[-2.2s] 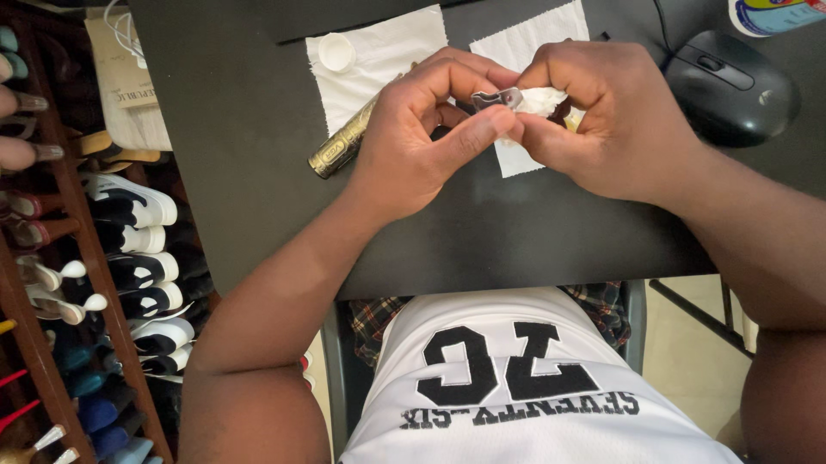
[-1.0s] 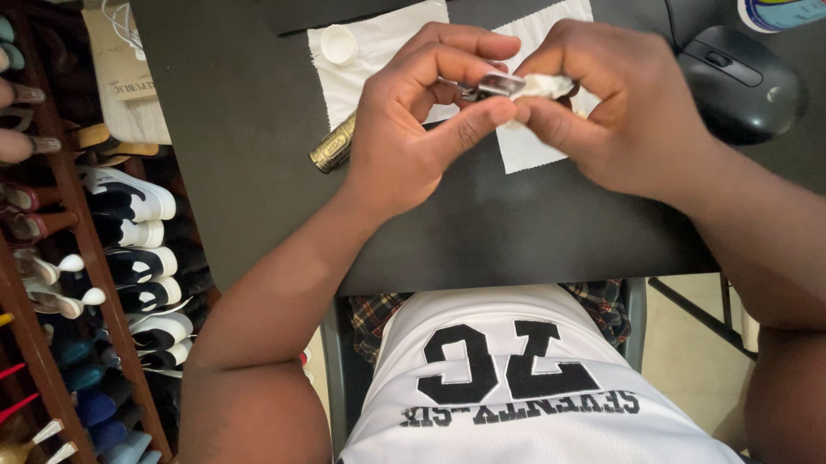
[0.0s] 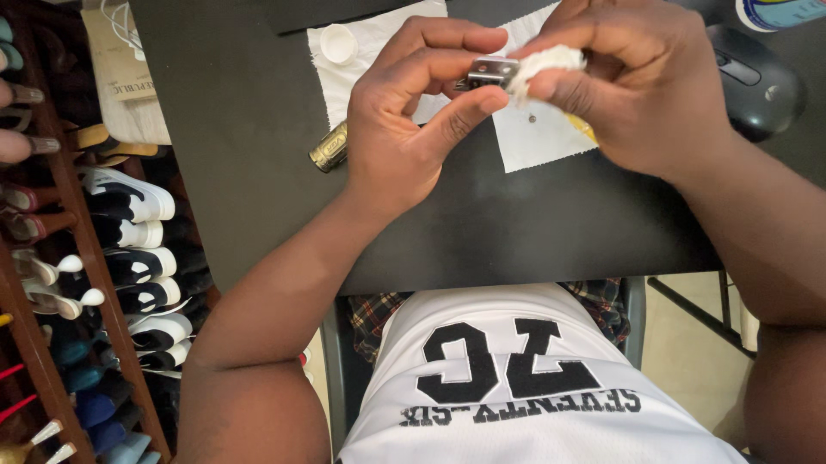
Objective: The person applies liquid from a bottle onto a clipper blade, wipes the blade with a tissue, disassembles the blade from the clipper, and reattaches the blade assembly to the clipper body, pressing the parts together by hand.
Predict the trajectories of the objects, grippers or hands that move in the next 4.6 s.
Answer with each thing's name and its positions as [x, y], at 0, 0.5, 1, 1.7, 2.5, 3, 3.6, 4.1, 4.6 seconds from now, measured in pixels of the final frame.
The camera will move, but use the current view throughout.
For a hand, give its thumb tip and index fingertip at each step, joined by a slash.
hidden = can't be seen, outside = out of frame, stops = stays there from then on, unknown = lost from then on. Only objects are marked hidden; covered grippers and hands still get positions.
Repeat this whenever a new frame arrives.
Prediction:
crumpled white tissue: [547, 63] [519, 56] [523, 66] [529, 73] [533, 71] [537, 42] [527, 59] [526, 79] [529, 72]
silver clipper blade plate with two holes: [493, 70] [503, 83] [500, 76] [501, 86] [501, 81] [504, 74] [485, 49] [501, 55] [503, 67]
small cutter blade with black plastic holder: [483, 81] [495, 92] [491, 87] [496, 97] [497, 93] [504, 86] [492, 60] [497, 65] [508, 71]
left hand: [498, 106]/[493, 80] [507, 120]/[498, 85] [504, 111]/[486, 47] [514, 120]/[496, 74] [515, 113]/[481, 78] [502, 108]/[495, 50] [478, 81]/[468, 35] [483, 87]/[480, 41] [490, 100]/[485, 59]
right hand: [531, 86]/[529, 62] [539, 65]/[532, 59] [530, 101]/[515, 69] [526, 96]/[513, 86] [515, 91]/[526, 80] [541, 63]/[534, 49] [560, 53]/[551, 48] [538, 73]/[513, 53] [503, 110]/[535, 85]

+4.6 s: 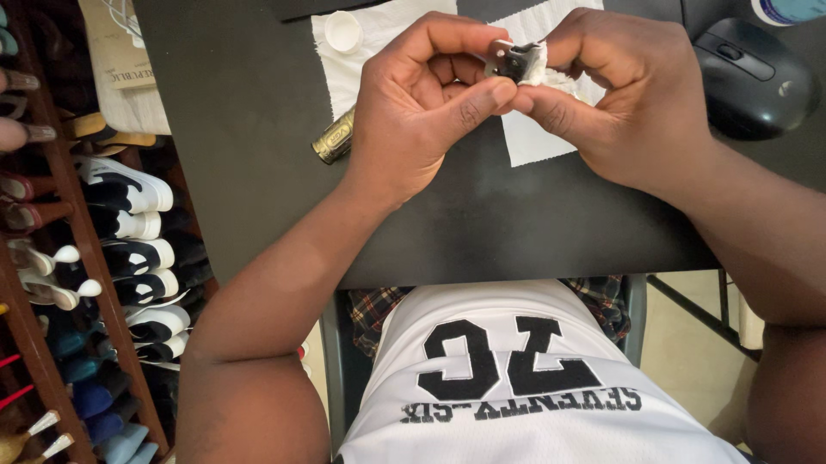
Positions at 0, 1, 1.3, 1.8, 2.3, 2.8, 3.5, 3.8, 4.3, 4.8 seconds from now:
crumpled white tissue: [538, 64] [566, 3] outside outside [559, 20] [582, 21] [581, 35] [585, 10] [571, 53] [572, 54]
silver clipper blade plate with two holes: [511, 59] [501, 61] [499, 55] [532, 13] [523, 33] [527, 46] [532, 61] [532, 61] [514, 20] [532, 43]
small cutter blade with black plastic holder: [516, 63] [507, 62] [504, 56] [535, 16] [527, 37] [533, 50] [538, 64] [541, 62] [511, 26] [531, 50]
left hand: [498, 92]/[493, 50] [492, 85]/[491, 42] [490, 79]/[491, 34] [512, 39]/[512, 10] [517, 66]/[509, 19] [528, 78]/[517, 43] [533, 92]/[530, 54] [530, 90]/[524, 54] [511, 60]/[487, 32] [527, 84]/[500, 55]
right hand: [511, 103]/[544, 78] outside/[571, 12] unknown

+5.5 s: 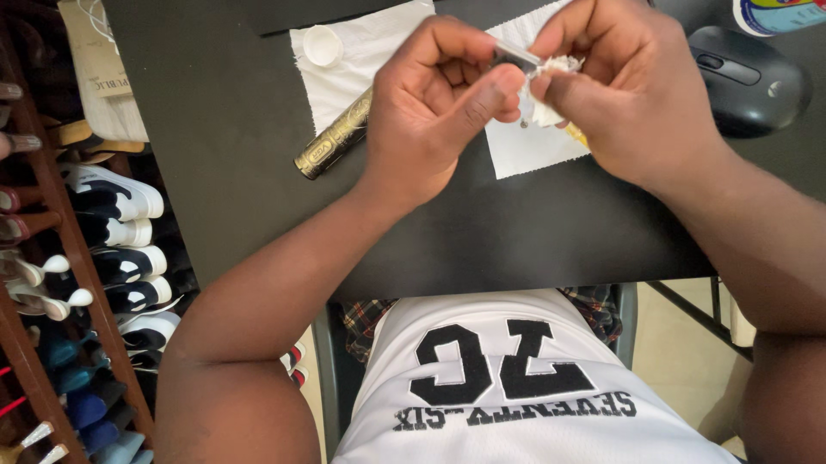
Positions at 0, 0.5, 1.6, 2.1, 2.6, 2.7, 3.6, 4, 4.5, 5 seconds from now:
crumpled white tissue: [547, 93] [540, 72] [556, 66] [585, 34] [577, 48] [570, 53] [577, 50] stops
silver clipper blade plate with two holes: [515, 54] [501, 31] [514, 65] [509, 56] [508, 61] [508, 63] [517, 57] [521, 54] stops
small cutter blade with black plastic holder: [512, 59] [499, 39] [511, 73] [505, 62] [508, 66] [509, 67] [523, 61] [527, 60] stops
left hand: [501, 84]/[489, 65] [483, 60]/[471, 54] [513, 94]/[494, 84] [501, 83]/[480, 69] [509, 87]/[490, 69] [515, 89]/[500, 69] [521, 93]/[516, 63] [525, 93]/[519, 63] [523, 100]/[513, 57] [529, 98]/[513, 54]
right hand: [542, 81]/[546, 63] [545, 77]/[551, 51] [526, 80]/[536, 58] [566, 46]/[565, 26] [549, 71]/[556, 39] [538, 70]/[544, 41] [536, 65]/[545, 47] [539, 66]/[551, 49] [540, 66]/[549, 43] [542, 69]/[561, 27]

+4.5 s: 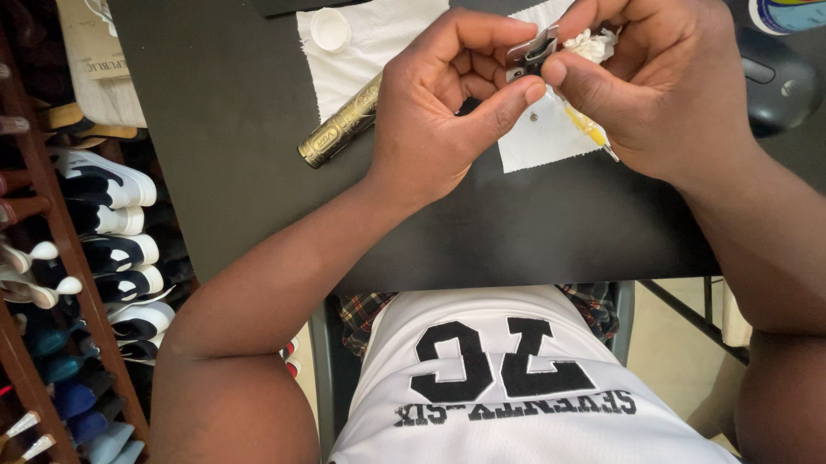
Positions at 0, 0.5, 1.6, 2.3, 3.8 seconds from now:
crumpled white tissue: [590, 45] [594, 40] [570, 52] [604, 29] [585, 17]
silver clipper blade plate with two holes: [534, 46] [536, 44] [517, 72] stops
small cutter blade with black plastic holder: [541, 54] [542, 53] [524, 83] [520, 84] [520, 90]
right hand: [551, 59]/[561, 36] [553, 62]/[574, 19] [557, 68]/[573, 46] [583, 62]/[600, 56] [577, 65]/[588, 67]

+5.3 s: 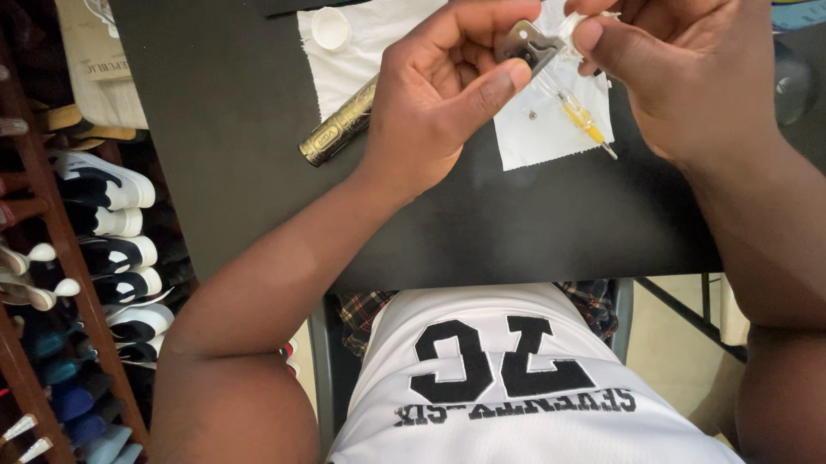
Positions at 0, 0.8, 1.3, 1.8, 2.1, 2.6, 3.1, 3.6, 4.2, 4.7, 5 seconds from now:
crumpled white tissue: [573, 30] [568, 67] [577, 54] [592, 46] [600, 36] [598, 66] [594, 60] [583, 67] [598, 58] [585, 79] [578, 94]
silver clipper blade plate with two holes: [527, 44] [530, 53] [537, 58] [530, 46] [536, 46] [519, 48] [528, 54] [529, 49] [520, 48] [501, 66] [487, 67]
small cutter blade with black plastic holder: [537, 54] [534, 57] [535, 55] [540, 54] [546, 52] [536, 54] [544, 52] [559, 40] [590, 20] [572, 50] [553, 80]
left hand: [518, 77]/[521, 27] [503, 65]/[524, 25] [509, 65]/[529, 31] [528, 85]/[525, 30] [532, 89]/[530, 29] [528, 78]/[523, 30] [539, 91]/[531, 38] [535, 85]/[526, 30] [527, 78]/[528, 29] [534, 73]/[545, 57] [533, 67]/[532, 85]
right hand: [575, 25]/[584, 22] [556, 61]/[560, 47] [581, 46]/[579, 31] [557, 66]/[569, 51] [568, 51]/[578, 47] [542, 88]/[565, 47] [568, 77]/[574, 45] [578, 40]/[569, 26] [628, 23]/[602, 44] [602, 46]/[580, 43] [572, 54]/[553, 58]

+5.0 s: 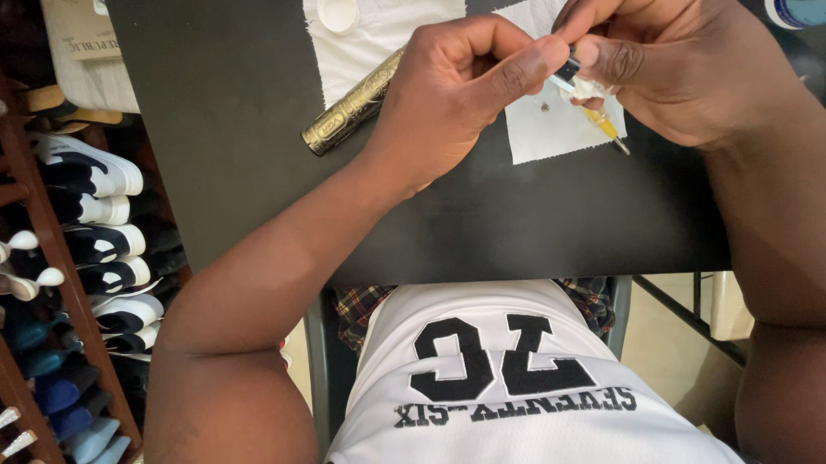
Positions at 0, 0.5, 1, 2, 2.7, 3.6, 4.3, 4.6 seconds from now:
crumpled white tissue: [591, 88] [597, 94] [604, 85] [604, 40] [603, 37] [638, 23] [592, 75] [615, 19]
silver clipper blade plate with two holes: [499, 57] [476, 58] [481, 69] [490, 88] [480, 81] [480, 89] [497, 92] [480, 89]
small cutter blade with black plastic holder: [567, 72] [566, 35] [564, 70] [548, 67] [544, 59] [541, 69] [551, 68] [543, 62]
left hand: [547, 58]/[543, 77] [538, 42]/[535, 51] [547, 67]/[542, 70] [545, 88]/[534, 64] [535, 76]/[528, 60] [532, 85]/[524, 67] [545, 90]/[533, 77] [538, 82]/[527, 67]
right hand: [587, 45]/[567, 49] [594, 58]/[587, 47] [584, 71]/[579, 65] [566, 64]/[582, 41] [603, 42]/[613, 33] [602, 42]/[621, 43] [559, 86]/[578, 75] [605, 34]/[614, 47]

